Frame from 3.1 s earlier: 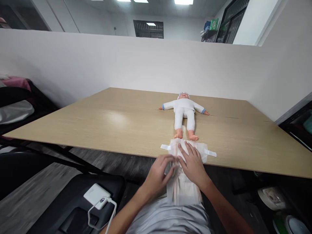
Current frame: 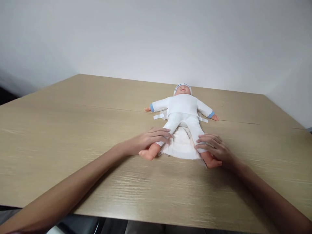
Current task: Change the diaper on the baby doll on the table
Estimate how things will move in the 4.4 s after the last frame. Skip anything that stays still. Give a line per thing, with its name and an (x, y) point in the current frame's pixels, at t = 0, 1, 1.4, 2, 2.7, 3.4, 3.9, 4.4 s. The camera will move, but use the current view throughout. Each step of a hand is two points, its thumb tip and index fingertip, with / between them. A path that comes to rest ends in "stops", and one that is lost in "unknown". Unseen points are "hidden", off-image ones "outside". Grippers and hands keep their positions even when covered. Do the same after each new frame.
baby doll in white outfit: (183, 112) (182, 111) (182, 110) (183, 109) (183, 121) (182, 124) stops
white disposable diaper: (182, 141) (182, 141) (182, 142) (184, 117) (183, 131) (183, 136) (183, 137) (181, 137)
left hand: (159, 153)/(171, 146) (158, 147)/(174, 145) (174, 159)/(176, 142) (178, 104)/(176, 108) (175, 113)/(171, 118) (203, 130)/(199, 124) (202, 133)/(199, 121) (198, 134)/(202, 113)
right hand: (206, 149)/(195, 148) (205, 150)/(196, 145) (196, 151)/(189, 141) (195, 107)/(193, 111) (196, 117)/(196, 123) (205, 133)/(211, 138) (201, 121)/(208, 130) (195, 135)/(192, 124)

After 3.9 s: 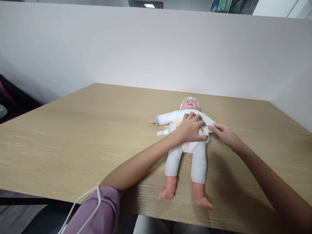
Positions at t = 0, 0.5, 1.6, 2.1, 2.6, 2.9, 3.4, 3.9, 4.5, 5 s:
left hand: (207, 137)/(204, 126) (204, 138)/(207, 118) (163, 130)/(161, 132) (182, 123)/(179, 129) (181, 129)/(178, 123) (180, 128)/(175, 122) (188, 159)/(181, 155) (187, 150)/(178, 154) (186, 150)/(183, 151) (186, 149)/(181, 147)
right hand: (207, 126)/(213, 134) (202, 139)/(198, 129) (178, 127)/(183, 128) (176, 130)/(183, 129) (180, 123)/(186, 126) (186, 124)/(188, 124) (196, 156)/(197, 157) (191, 157)/(191, 154) (190, 161)/(191, 152) (191, 155)/(195, 151)

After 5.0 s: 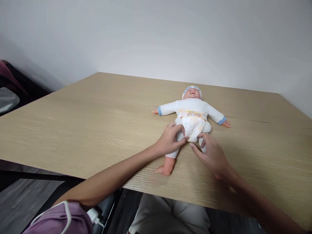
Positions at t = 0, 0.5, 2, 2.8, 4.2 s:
baby doll in white outfit: (192, 114) (192, 114) (192, 114) (197, 119) outside
white disposable diaper: (192, 127) (192, 127) (191, 127) (201, 132) outside
left hand: (188, 138)/(183, 136) (188, 136)/(181, 129) (183, 130)/(181, 130) (178, 116)/(172, 111) outside
right hand: (193, 144)/(197, 140) (197, 138)/(201, 139) (202, 141)/(199, 140) (212, 117)/(212, 113) outside

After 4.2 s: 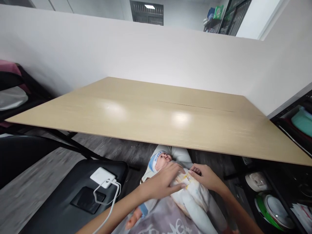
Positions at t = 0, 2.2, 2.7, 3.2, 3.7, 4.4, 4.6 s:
baby doll in white outfit: (176, 185) (171, 176) (171, 178) (171, 179) (170, 180) (186, 163) (187, 147)
left hand: (184, 188)/(184, 176) (205, 194)/(205, 180) (202, 200)/(205, 184) (203, 208)/(203, 190) (198, 211)/(206, 194) (159, 156)/(156, 142) (167, 140)/(165, 130)

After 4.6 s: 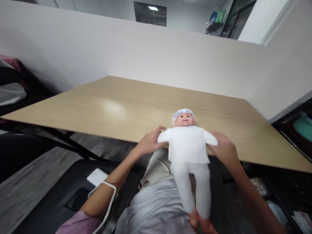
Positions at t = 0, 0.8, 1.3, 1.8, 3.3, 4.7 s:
baby doll in white outfit: (189, 151) (185, 130) (184, 111) (184, 105) (185, 102) (185, 102)
white disposable diaper: hidden hidden hidden hidden (183, 170) (178, 161)
left hand: (168, 143)/(166, 132) (167, 123)/(161, 119) (170, 106)/(165, 102) (165, 102)/(162, 98) (183, 159)/(177, 162) (176, 158)/(166, 156)
right hand: (207, 140)/(207, 137) (203, 128)/(204, 127) (200, 112)/(200, 109) (200, 108)/(202, 105) (187, 161)/(185, 160) (179, 148)/(178, 139)

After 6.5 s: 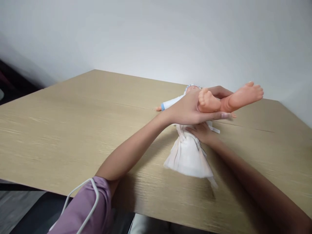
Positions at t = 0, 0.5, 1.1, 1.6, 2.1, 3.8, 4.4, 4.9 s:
baby doll in white outfit: (193, 104) (192, 104) (195, 113) (194, 113) (194, 114) (195, 118) (195, 122) (195, 122)
white disposable diaper: (190, 153) (190, 145) (191, 146) (191, 146) (191, 147) (195, 128) (196, 134) (196, 134)
left hand: (230, 116)/(237, 105) (229, 123)/(235, 111) (174, 154)/(187, 144) (170, 153)/(185, 145) (170, 155)/(187, 145) (191, 112)/(187, 119) (216, 127)/(211, 122) (213, 132)/(210, 121)
right hand: (186, 125)/(186, 117) (202, 130)/(201, 124) (219, 155)/(206, 147) (214, 155)/(203, 150) (202, 161)/(196, 148) (206, 115)/(201, 118) (213, 131)/(217, 133) (217, 127)/(226, 136)

